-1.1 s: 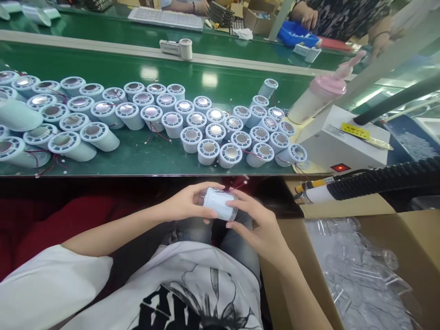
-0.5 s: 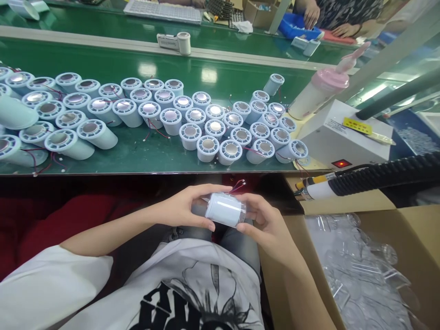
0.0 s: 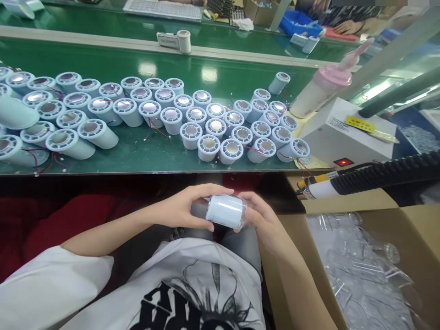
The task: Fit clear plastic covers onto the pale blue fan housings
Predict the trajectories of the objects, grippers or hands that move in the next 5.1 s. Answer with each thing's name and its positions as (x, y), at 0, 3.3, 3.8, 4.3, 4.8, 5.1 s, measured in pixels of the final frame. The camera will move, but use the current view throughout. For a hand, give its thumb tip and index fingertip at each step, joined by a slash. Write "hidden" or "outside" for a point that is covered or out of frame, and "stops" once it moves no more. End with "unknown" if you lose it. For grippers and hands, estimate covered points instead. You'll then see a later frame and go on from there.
pale blue fan housing: (224, 211) (253, 67) stops
pale blue fan housing: (98, 135) (153, 164) (215, 191) (225, 196) (227, 205) (228, 207)
clear plastic cover: (230, 213) (252, 69) stops
clear plastic cover: hidden (234, 223) (233, 200) (232, 199) (234, 208) (235, 210)
left hand: (214, 232)/(236, 192) (161, 157)/(169, 157) (222, 200)/(226, 182) (223, 213)/(231, 182) (220, 227)/(237, 186) (219, 228)/(240, 188)
right hand: (242, 206)/(236, 200) (234, 227)/(226, 206) (222, 206)/(227, 205) (233, 211)/(232, 195) (236, 223)/(239, 198) (241, 220)/(239, 196)

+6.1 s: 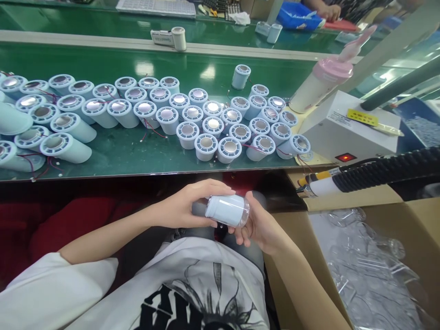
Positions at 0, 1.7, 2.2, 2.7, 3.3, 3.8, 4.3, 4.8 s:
pale blue fan housing: (226, 210) (189, 32) stops
pale blue fan housing: (168, 119) (168, 119) (161, 120) (170, 173) (210, 199) (222, 204) stops
clear plastic cover: (232, 211) (193, 43) stops
clear plastic cover: hidden hidden hidden (241, 227) (229, 206) stops
left hand: (217, 228)/(236, 193) (196, 57)/(192, 51) (170, 133)/(162, 120) (169, 142)/(182, 160) (218, 203)/(222, 192) (219, 223)/(232, 190) (217, 225)/(232, 183) (213, 229)/(234, 187)

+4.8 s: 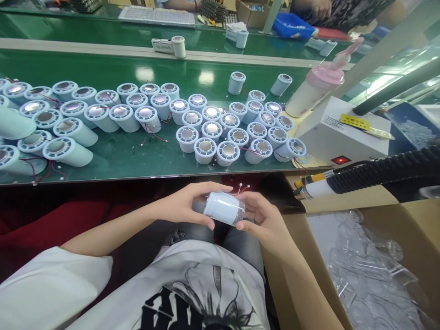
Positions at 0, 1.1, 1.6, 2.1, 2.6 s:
pale blue fan housing: (223, 208) (266, 208) (250, 221) (244, 223) (245, 224)
clear plastic cover: (230, 210) (272, 212) (256, 224) (249, 226) (250, 227)
left hand: (213, 231)/(233, 189) (254, 225)/(275, 195) (235, 241)/(261, 204) (230, 246)/(258, 208) (232, 244)/(257, 213)
right hand: (235, 225)/(237, 199) (270, 229)/(279, 209) (266, 231)/(263, 210) (266, 211)/(253, 218) (259, 202)/(244, 240)

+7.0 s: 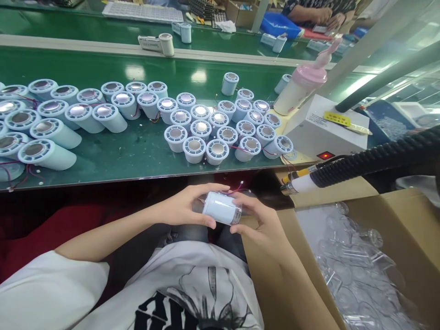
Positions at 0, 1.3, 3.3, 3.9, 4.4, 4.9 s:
pale blue fan housing: (220, 207) (222, 216) (235, 69) stops
pale blue fan housing: (110, 117) (110, 117) hidden (120, 140) (174, 194) (216, 198)
clear plastic cover: (228, 210) (229, 217) (234, 72) stops
clear plastic cover: hidden hidden hidden hidden (225, 214) (227, 204)
left hand: (217, 227)/(231, 189) (209, 236)/(233, 200) (177, 58)/(165, 71) (131, 143)/(121, 127) (180, 168)/(186, 182) (223, 215)/(225, 188)
right hand: (229, 226)/(232, 204) (239, 195)/(227, 210) unknown

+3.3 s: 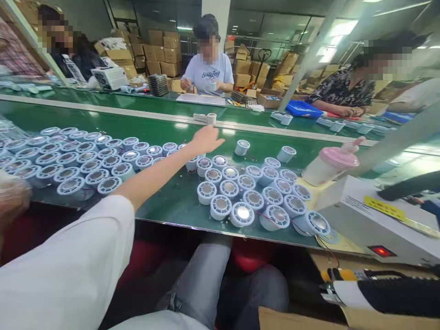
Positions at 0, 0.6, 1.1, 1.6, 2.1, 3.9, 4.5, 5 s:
pale blue fan housing: hidden (167, 185) (205, 259) (246, 275) (251, 282) (76, 169) (82, 170) (82, 170)
pale blue fan housing: hidden hidden hidden hidden hidden hidden (157, 172) (198, 263)
clear plastic cover: hidden hidden (252, 300) (255, 285) (257, 288) (79, 170) (84, 171) (84, 171)
left hand: (225, 137)/(214, 141) (176, 189)/(173, 175) (214, 229)/(215, 242) (249, 300)/(254, 261) (247, 308)/(259, 263) (89, 172)/(77, 173) (167, 178)/(166, 167) (216, 250)/(210, 259)

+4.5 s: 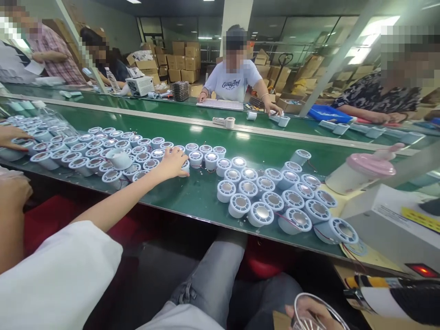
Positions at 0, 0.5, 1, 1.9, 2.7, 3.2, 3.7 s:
pale blue fan housing: (180, 167) (219, 249) (258, 266) (272, 284) (272, 291) (274, 295) (272, 283)
clear plastic cover: hidden (257, 274) (269, 280) (280, 291) (280, 298) (281, 301) (278, 289)
left hand: (189, 173)/(188, 163) (236, 238)/(230, 247) (265, 295)/(273, 259) (260, 308)/(288, 266) unknown

